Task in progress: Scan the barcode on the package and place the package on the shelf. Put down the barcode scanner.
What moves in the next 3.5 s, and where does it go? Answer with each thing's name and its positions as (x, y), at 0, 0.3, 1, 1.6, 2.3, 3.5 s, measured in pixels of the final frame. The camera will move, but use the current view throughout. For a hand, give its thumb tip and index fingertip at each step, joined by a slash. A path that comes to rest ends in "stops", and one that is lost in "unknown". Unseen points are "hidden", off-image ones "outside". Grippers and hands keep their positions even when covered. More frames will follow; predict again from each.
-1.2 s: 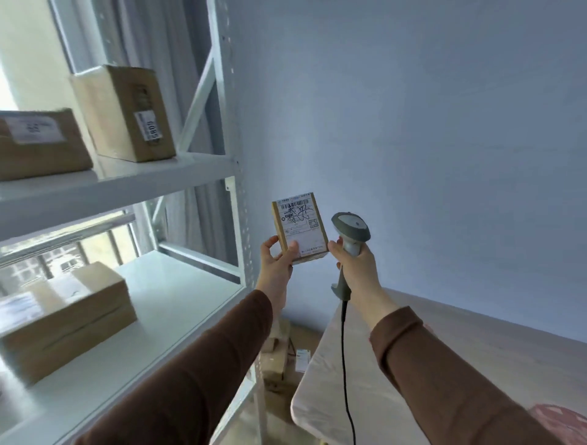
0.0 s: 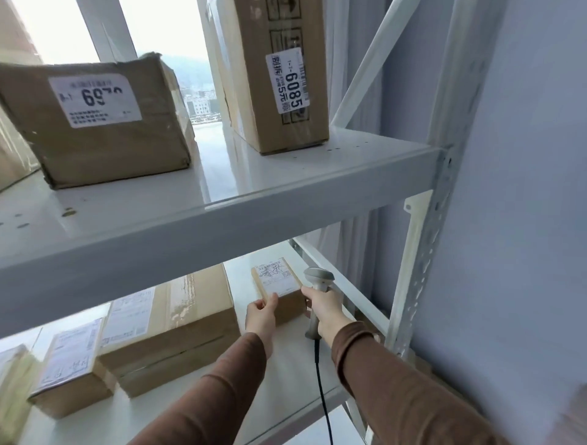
small cardboard package with white label: (278, 288) (275, 286) (245, 368) hidden hidden hidden
gray corded barcode scanner: (318, 295) (319, 294) outside hidden hidden hidden
left hand: (276, 291)/(269, 300) (275, 288)/(254, 292) outside unknown
right hand: (298, 289)/(304, 293) (301, 286)/(307, 289) outside unknown

